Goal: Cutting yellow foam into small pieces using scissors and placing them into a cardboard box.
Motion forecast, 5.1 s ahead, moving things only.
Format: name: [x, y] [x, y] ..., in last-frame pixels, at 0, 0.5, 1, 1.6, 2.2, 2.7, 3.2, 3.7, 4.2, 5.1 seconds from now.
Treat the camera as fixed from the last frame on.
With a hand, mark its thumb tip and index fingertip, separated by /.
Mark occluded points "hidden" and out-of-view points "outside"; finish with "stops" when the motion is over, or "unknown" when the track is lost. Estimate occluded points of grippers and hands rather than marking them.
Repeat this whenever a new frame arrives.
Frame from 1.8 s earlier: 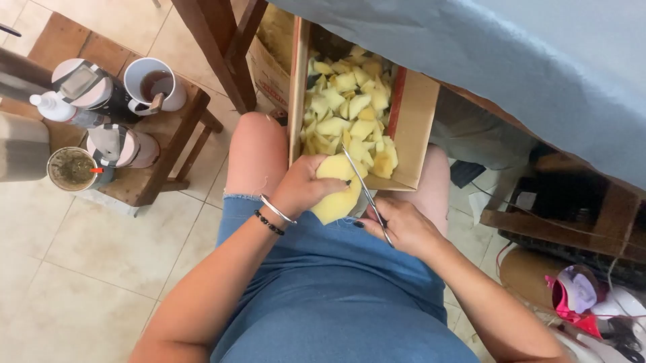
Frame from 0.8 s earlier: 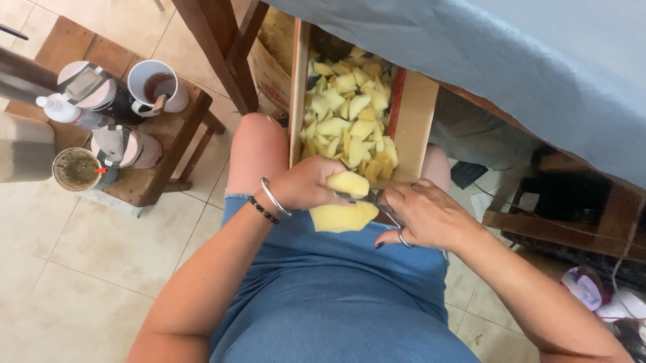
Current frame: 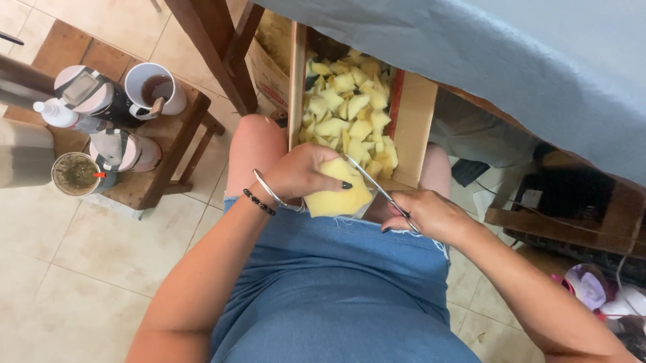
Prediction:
metal scissors: [387, 196] [381, 209] [374, 196] [395, 195] [376, 197] [396, 186] [376, 205] [373, 194] [371, 190] [378, 217]
left hand: [345, 187]/[345, 173] [337, 203]/[341, 167] [340, 183]/[335, 151] [341, 178]/[336, 139] [346, 175]/[343, 159] [346, 179]/[341, 146] [350, 201]/[353, 174] [354, 185]/[352, 162] [358, 181]/[357, 162] [347, 210]/[344, 173]
right hand: [384, 229]/[401, 216] [383, 265]/[391, 217] [368, 230]/[386, 215] [389, 242]/[404, 206] [370, 228]/[389, 210] [385, 223]/[397, 207] [369, 252]/[384, 205] [369, 229]/[387, 209] [365, 221]/[384, 205] [367, 267]/[379, 225]

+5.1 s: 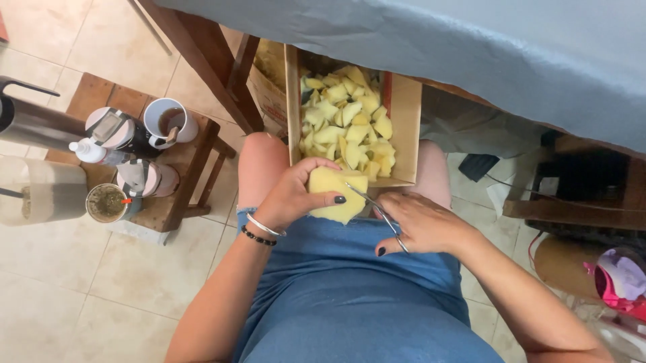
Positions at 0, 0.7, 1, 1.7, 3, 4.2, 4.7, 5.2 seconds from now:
metal scissors: [378, 209] [369, 193] [381, 185] [387, 200] [373, 190] [371, 200] [380, 188] [374, 200]
yellow foam chunk: [337, 195] [337, 177] [332, 174] [361, 206] [333, 174] [329, 176] [320, 164] [338, 182]
left hand: [345, 203]/[340, 170] [345, 169]/[332, 148] [337, 163]/[325, 143] [371, 242]/[352, 160] [342, 180]/[329, 150] [340, 190]/[332, 148] [329, 185]/[310, 140] [339, 192]/[332, 162]
right hand: [372, 256]/[381, 217] [363, 224]/[379, 213] [374, 221]/[388, 215] [370, 235]/[375, 213] [364, 219]/[381, 211] [361, 229]/[374, 225] [375, 222]/[378, 210] [361, 238]/[377, 196]

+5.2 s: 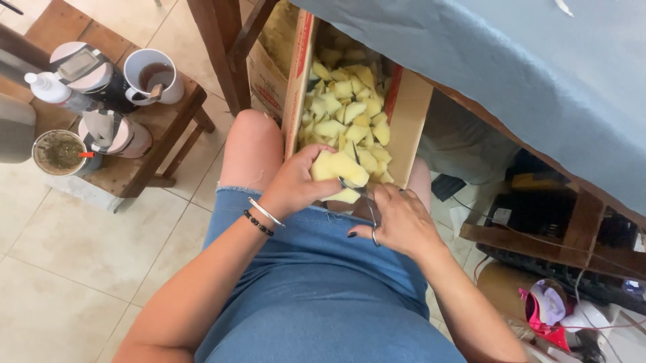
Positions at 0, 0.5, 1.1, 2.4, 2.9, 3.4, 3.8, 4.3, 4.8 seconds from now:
metal scissors: [367, 201] [360, 194] [367, 202] [370, 203] [362, 195] [364, 197] [371, 183] [396, 177] [400, 179]
yellow foam chunk: [338, 175] [330, 167] [329, 162] [339, 179] [337, 178] [343, 188] [338, 168] [349, 201] [352, 190]
left hand: [339, 186]/[334, 154] [336, 170]/[326, 146] [332, 163]/[313, 137] [343, 180]/[334, 147] [341, 174]/[335, 151] [346, 187]/[345, 168] [346, 167]/[340, 145] [344, 207]/[355, 170] [353, 215]/[355, 166]
right hand: [349, 236]/[370, 197] [348, 225]/[366, 218] [361, 242]/[361, 221] [356, 245]/[373, 207] [351, 223]/[372, 214] [352, 233]/[372, 212] [360, 215]/[374, 205] [368, 209]/[365, 195] [370, 210]/[371, 197]

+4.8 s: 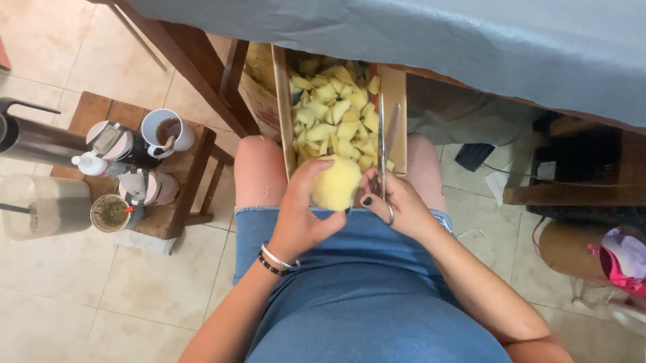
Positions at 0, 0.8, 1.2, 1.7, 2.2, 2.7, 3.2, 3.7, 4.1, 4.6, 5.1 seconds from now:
metal scissors: [384, 161] [351, 189] [353, 186] [367, 175] [354, 189] [354, 189] [353, 187] [353, 184] [352, 189] [348, 183] [352, 177]
yellow foam chunk: [335, 183] [329, 163] [333, 160] [317, 153] [329, 170] [327, 165] [326, 168] [327, 163] [327, 172] [320, 162] [318, 157]
left hand: [345, 205]/[330, 160] [332, 182]/[329, 156] [349, 182]/[335, 147] [322, 173]/[310, 140] [325, 184]/[334, 163] [321, 177]/[331, 156] [322, 179]/[334, 159] [334, 175]/[332, 154] [330, 180]/[335, 168] [328, 167]/[328, 153] [322, 160]/[321, 148]
right hand: [361, 197]/[363, 185] [342, 214]/[357, 209] [344, 208]/[360, 207] [358, 201]/[366, 201] [344, 221]/[362, 207] [348, 216]/[361, 212] [347, 212]/[360, 208] [346, 213]/[360, 209] [346, 221]/[360, 207] [344, 203]/[354, 204] [363, 192]/[364, 213]

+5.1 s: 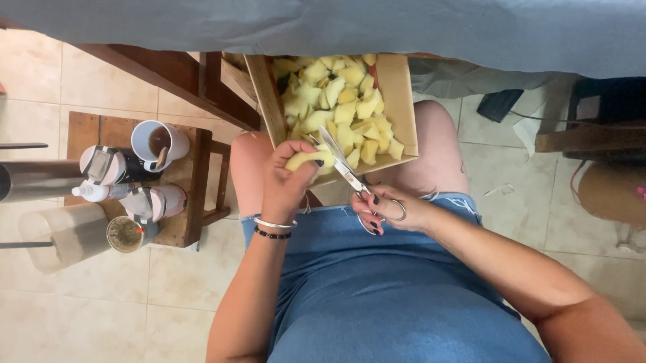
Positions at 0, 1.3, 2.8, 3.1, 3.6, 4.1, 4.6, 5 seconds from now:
metal scissors: [351, 177] [353, 173] [363, 181] [353, 184] [349, 179] [351, 178] [366, 176] [355, 186]
yellow foam chunk: [310, 160] [316, 163] [303, 158] [320, 168] [318, 164] [317, 164] [308, 162] [324, 173]
left hand: [315, 163]/[312, 150] [328, 168]/[321, 152] [318, 164]/[295, 144] [326, 182]/[310, 162] [323, 174]/[315, 162] [323, 173]/[317, 160] [316, 179]/[282, 150] [332, 184]/[320, 162]
right hand: [366, 195]/[371, 214] [354, 206]/[367, 204] [364, 222]/[372, 204] [353, 226]/[360, 210] [345, 211]/[362, 206] [350, 210]/[362, 211] [363, 226]/[368, 200] [345, 228]/[361, 190]

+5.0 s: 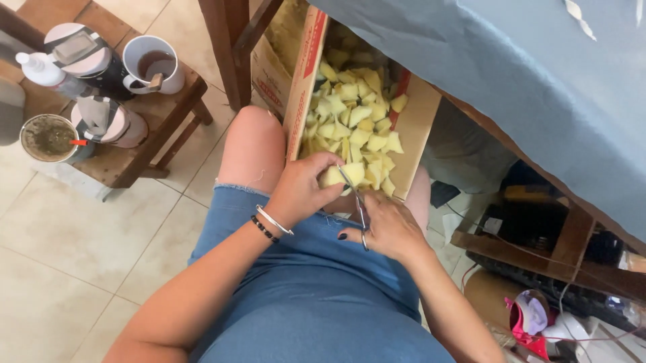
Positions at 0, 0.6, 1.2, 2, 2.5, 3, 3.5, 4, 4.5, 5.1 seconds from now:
metal scissors: [357, 200] [359, 194] [358, 184] [366, 212] [363, 226] [359, 227] [357, 211] [358, 199] [359, 187] [367, 206]
yellow foam chunk: [340, 175] [338, 170] [340, 165] [343, 183] [346, 193] [343, 187] [346, 189] [344, 185] [344, 170] [342, 165]
left hand: [343, 188]/[342, 164] [343, 173]/[344, 155] [340, 169]/[344, 151] [332, 204]/[349, 145] [343, 202]/[351, 157] [346, 189]/[341, 168] [349, 192]/[350, 174] [348, 185]/[347, 171] [346, 168]/[350, 157] [350, 181]/[341, 148]
right hand: [335, 233]/[357, 206] [343, 226]/[356, 222] [347, 214]/[355, 215] [347, 248]/[362, 231] [342, 261]/[356, 239] [339, 267]/[355, 236] [333, 244]/[354, 228] [340, 240]/[352, 221] [343, 218]/[353, 218] [349, 240]/[361, 222]

